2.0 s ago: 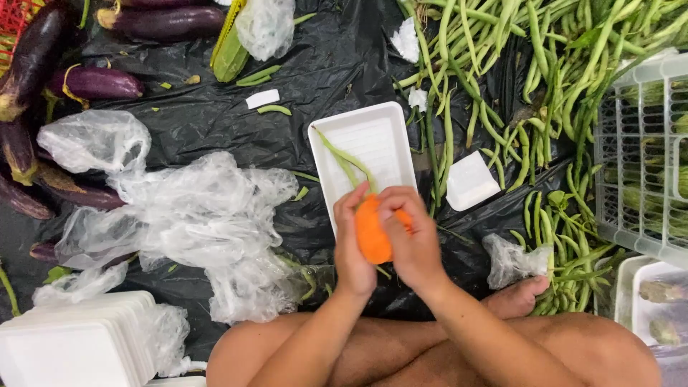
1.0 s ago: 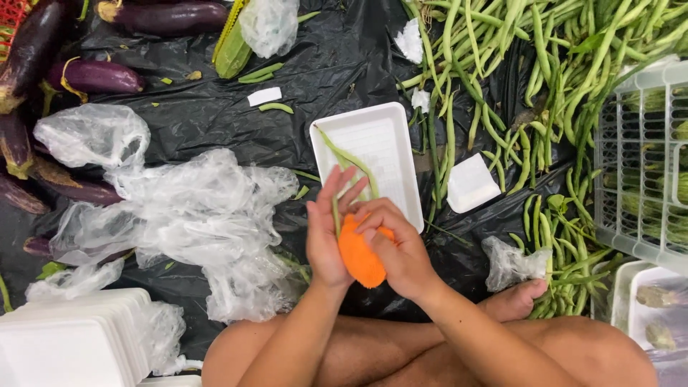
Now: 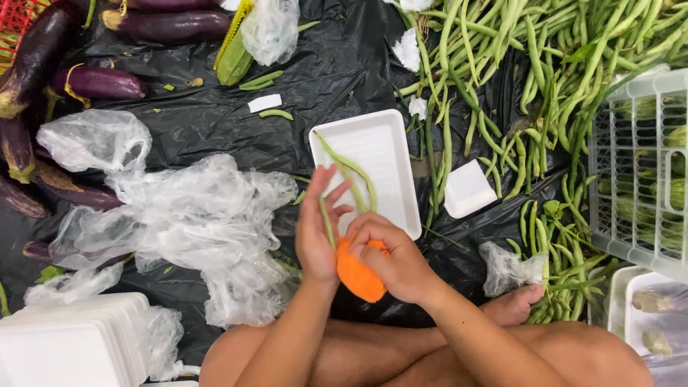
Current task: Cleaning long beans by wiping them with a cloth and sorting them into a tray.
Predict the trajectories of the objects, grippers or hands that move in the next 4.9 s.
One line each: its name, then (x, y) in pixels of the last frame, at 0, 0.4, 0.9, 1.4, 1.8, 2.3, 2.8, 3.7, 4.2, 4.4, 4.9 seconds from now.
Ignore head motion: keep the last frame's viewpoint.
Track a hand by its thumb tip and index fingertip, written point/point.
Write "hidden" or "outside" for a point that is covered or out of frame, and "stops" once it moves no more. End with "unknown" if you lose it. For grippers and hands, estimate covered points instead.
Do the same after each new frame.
orange cloth: (360, 272) (413, 212) (360, 277) (374, 243) (371, 269) (358, 263) (422, 235) (407, 227) (358, 284) (366, 269) (379, 236)
long green bean: (327, 223) (351, 246) (322, 221) (378, 277) (315, 220) (332, 223) (320, 230) (341, 231) (319, 220) (293, 221) (379, 271)
left hand: (306, 199)/(318, 165) (348, 202)/(320, 167) (300, 190)/(310, 179) (348, 203)/(360, 200) (288, 187)/(302, 183) (324, 196)/(342, 195) (288, 189)/(303, 186) (305, 189)/(331, 207) (274, 190)/(296, 204) (255, 186)/(270, 183) (351, 207)/(377, 198)
right hand: (357, 248)/(350, 257) (440, 190)/(423, 194) (349, 258)/(348, 262) (382, 224)/(371, 225) (367, 251)/(365, 258) (421, 210)/(407, 216) (442, 210)/(423, 215) (425, 203)/(414, 207) (350, 270)/(353, 267) (363, 257)/(364, 250) (389, 213)/(376, 215)

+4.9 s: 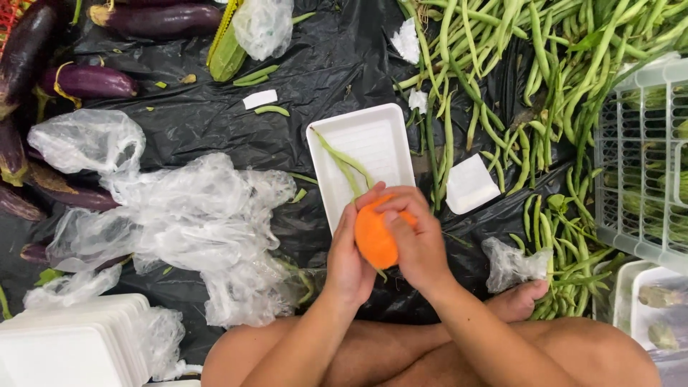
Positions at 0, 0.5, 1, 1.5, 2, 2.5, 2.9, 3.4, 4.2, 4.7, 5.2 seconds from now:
orange cloth: (378, 233) (363, 280) (372, 243) (362, 282) (366, 252) (365, 266) (356, 247) (362, 260) (416, 213) (394, 227) (401, 225)
long green bean: (378, 269) (323, 227) (368, 277) (316, 230) (316, 229) (317, 228) (333, 222) (354, 214) (363, 228) (368, 237) (384, 196)
left hand: (350, 204)/(376, 195) (292, 188)/(322, 184) (346, 208)/(368, 193) (291, 190)/(322, 184) (338, 204)/(366, 191) (288, 190)/(324, 200) (330, 201)/(360, 187) (320, 198)/(348, 217) (385, 220)/(388, 197) (364, 221)/(370, 188) (375, 231)/(385, 187)
right hand: (389, 210)/(375, 212) (352, 264)/(357, 270) (384, 220)/(378, 229) (348, 264)/(357, 272) (373, 228)/(369, 239) (363, 243)/(363, 253) (347, 247)/(354, 233) (343, 268)/(339, 225) (424, 199)/(418, 180) (398, 216)/(391, 206) (414, 214)/(405, 202)

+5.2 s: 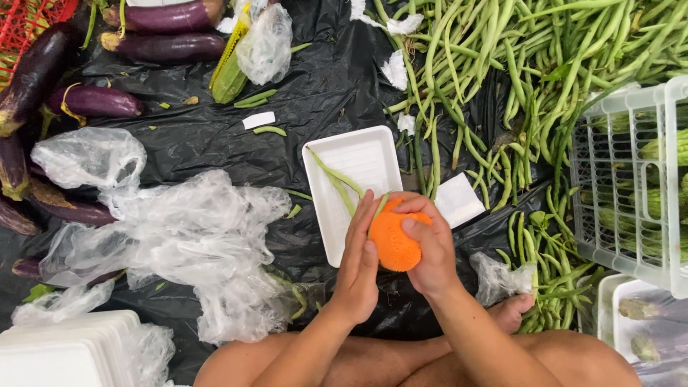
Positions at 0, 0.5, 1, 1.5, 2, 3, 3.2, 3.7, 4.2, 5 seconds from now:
orange cloth: (396, 236) (392, 243) (392, 239) (347, 292) (382, 241) (355, 268) (348, 292) (389, 233) (350, 279) (354, 279)
long green bean: (380, 209) (376, 219) (373, 253) (302, 236) hidden hidden (315, 238) (357, 258) (325, 238) (331, 245)
left hand: (371, 241)/(380, 200) (364, 231)/(373, 232) (365, 234)/(381, 205) (273, 203)/(289, 199) (350, 223)/(373, 205) (314, 215)/(339, 228) (280, 209)/(303, 214) (347, 217)/(372, 216) (310, 210)/(340, 206) (324, 209)/(346, 200)
right hand: (408, 227)/(399, 215) (396, 225)/(389, 221) (396, 220)/(392, 217) (342, 293)/(345, 280) (395, 232)/(390, 226) (348, 255)/(352, 250) (342, 284)/(346, 276) (407, 215)/(405, 215) (341, 269)/(345, 263) (343, 267)/(348, 266)

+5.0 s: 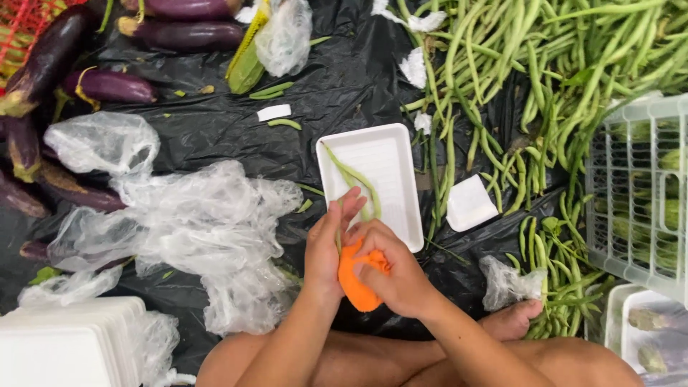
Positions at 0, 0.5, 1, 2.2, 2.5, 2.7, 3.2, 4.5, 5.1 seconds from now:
orange cloth: (361, 276) (379, 258) (366, 270) (389, 240) (417, 228) (450, 212) (461, 210) (475, 216) (462, 216)
long green bean: (339, 242) hidden hidden (346, 254) (340, 237) (336, 227) (327, 201) (350, 197) (350, 197)
left hand: (333, 205)/(354, 197) (361, 216)/(380, 211) (345, 208)/(363, 206) (332, 206)/(352, 189) (385, 235)/(396, 199) (408, 250)/(421, 221) (328, 202)/(316, 176) (324, 194)/(333, 191) (326, 193)/(336, 190)
right hand: (350, 264)/(355, 263) (391, 237)/(389, 245) (368, 251)/(365, 257) (399, 217)/(398, 224) (437, 205)/(433, 214) (480, 197)/(473, 209) (501, 182)/(495, 206) (470, 203)/(466, 171) (453, 204)/(458, 176)

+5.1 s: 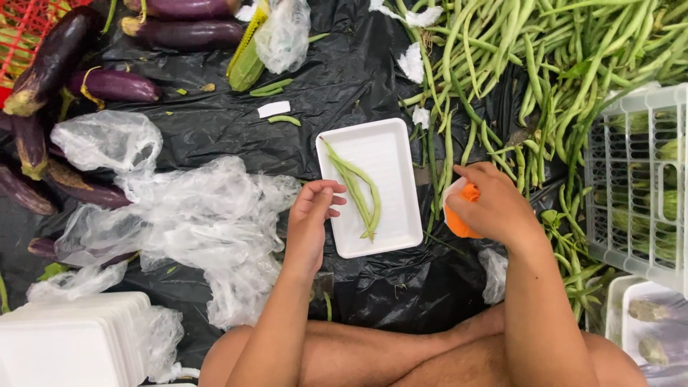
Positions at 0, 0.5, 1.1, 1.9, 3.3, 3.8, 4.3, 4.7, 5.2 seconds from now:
orange cloth: (462, 211) (512, 226) (462, 287) (516, 175) (471, 147) stops
green bean with a dark tip: hidden (474, 158) (392, 230) (329, 188) (306, 173) (258, 192) (261, 184) (261, 188) (297, 177)
yellow utility knife: (246, 39) (246, 39) (246, 39) (246, 39) (246, 39) (246, 39) outside (235, 60) (435, 159)
left hand: (328, 188)/(338, 185) (319, 191)/(328, 186) (398, 241)/(410, 230) (321, 201)/(337, 206) (303, 183)/(321, 188) (245, 189)/(259, 183) (253, 185)/(269, 182) (253, 185)/(268, 180) (284, 184)/(309, 185)
right hand: (454, 198)/(458, 171) (514, 215)/(490, 187) (463, 284)/(421, 263) (537, 154)/(539, 141) (440, 268)/(434, 244) (348, 187)/(344, 183) (253, 52)/(240, 17) (264, 56)/(260, 39) (425, 199)/(432, 151)

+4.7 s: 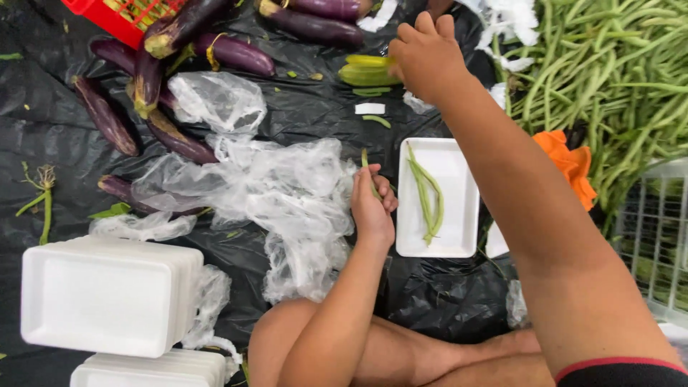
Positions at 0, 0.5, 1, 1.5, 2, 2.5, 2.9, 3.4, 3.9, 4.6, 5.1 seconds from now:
green bean with a dark tip: (369, 174) (415, 171) (439, 192) (447, 207) (449, 211) (460, 225) (448, 207) (379, 174) (368, 174) (355, 175) (376, 179)
yellow utility knife: (371, 61) (540, 181) (479, 230) (487, 225) (489, 228) (586, 167) (556, 193) (457, 176) (541, 157) (509, 185) (519, 200)
left hand: (362, 170)/(377, 169) (403, 174)/(422, 180) (438, 199)/(442, 189) (439, 204)/(456, 211) (443, 204)/(455, 218) (464, 226)/(462, 232) (448, 206)/(454, 214) (377, 174)/(390, 185) (359, 167)/(375, 176) (343, 163)/(359, 173) (371, 168)/(383, 163)
right hand: (398, 65)/(402, 50) (526, 211)/(535, 173) (476, 241)/(487, 215) (490, 234)/(493, 211) (495, 234)/(497, 213) (578, 183)/(595, 175) (551, 199)/(541, 188) (470, 187)/(468, 171) (507, 166)/(516, 188) (489, 190)/(486, 200) (523, 221)/(518, 204)

